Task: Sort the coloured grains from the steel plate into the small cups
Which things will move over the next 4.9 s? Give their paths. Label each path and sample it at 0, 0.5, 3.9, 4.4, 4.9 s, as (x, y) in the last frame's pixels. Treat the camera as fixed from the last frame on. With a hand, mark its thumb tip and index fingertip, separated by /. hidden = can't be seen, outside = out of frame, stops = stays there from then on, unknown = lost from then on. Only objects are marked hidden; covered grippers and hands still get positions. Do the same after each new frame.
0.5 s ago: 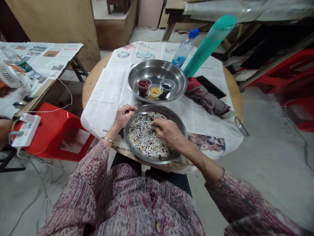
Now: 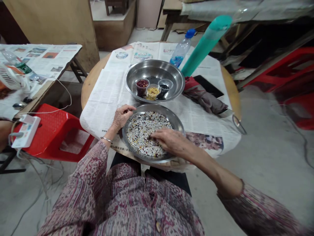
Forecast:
mixed coloured grains: (148, 134) (155, 134) stops
right hand: (158, 140)/(152, 142) (168, 130)/(164, 131) (178, 135)/(171, 129) stops

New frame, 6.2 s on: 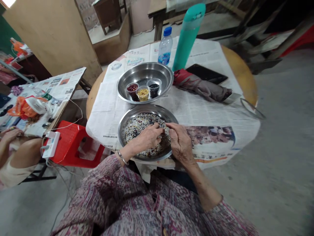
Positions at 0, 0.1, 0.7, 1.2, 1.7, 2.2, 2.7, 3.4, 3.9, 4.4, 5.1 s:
left hand: (160, 138)/(163, 136) (153, 137)/(157, 136) (146, 131)/(149, 131) (146, 144)/(154, 141) (148, 137)/(149, 136) (151, 134)/(155, 133) (152, 143)/(157, 143) (155, 140)/(161, 137) (150, 136)/(151, 128) (163, 139)/(166, 137) (154, 142)/(160, 139)

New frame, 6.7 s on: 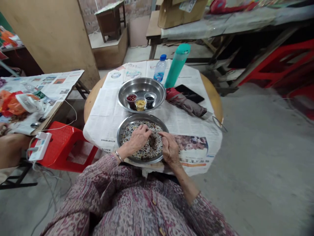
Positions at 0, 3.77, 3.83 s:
mixed coloured grains: (143, 140) (142, 131) (142, 131)

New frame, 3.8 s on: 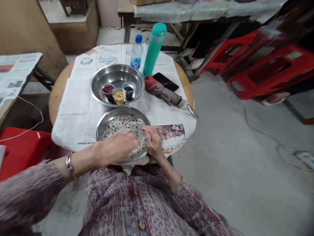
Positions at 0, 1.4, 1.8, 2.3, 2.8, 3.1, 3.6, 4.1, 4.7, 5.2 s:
mixed coloured grains: (124, 129) (118, 137) (117, 137) (116, 137) (118, 139) (117, 136) (118, 140) (118, 140) (119, 137) (118, 136)
left hand: (133, 147)/(134, 152) (102, 127)/(107, 123) stops
right hand: (147, 132)/(139, 130) (122, 143)/(116, 145) (130, 155)/(127, 160) (110, 143)/(107, 137) (130, 134)/(128, 130) (119, 155)/(116, 158) (120, 132)/(119, 127) (120, 132)/(117, 132) (121, 140)/(117, 143) (110, 149)/(108, 144)

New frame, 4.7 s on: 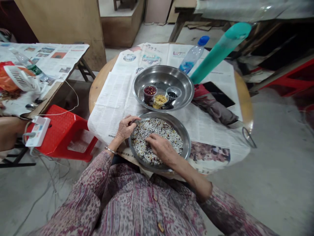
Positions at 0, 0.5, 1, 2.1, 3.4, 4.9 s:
right hand: (151, 142)/(145, 143) (138, 147)/(137, 142) (152, 138)/(151, 133) (141, 136)/(139, 130) (149, 157)/(145, 157) (153, 138)/(149, 135)

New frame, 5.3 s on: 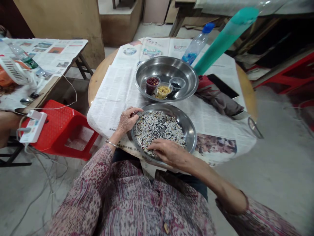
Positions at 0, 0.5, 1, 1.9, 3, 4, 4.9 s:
left hand: (136, 116)/(143, 113) (135, 116)/(142, 112) (136, 116)/(143, 113) (136, 116)/(142, 112) (136, 116)/(142, 113) (135, 116)/(141, 112) (168, 141)/(174, 138)
right hand: (154, 149)/(147, 151) (141, 138)/(138, 135) (166, 133)/(163, 131) (164, 127)/(160, 120) (154, 126)/(150, 126) (171, 131)/(165, 131) (184, 140)/(179, 138)

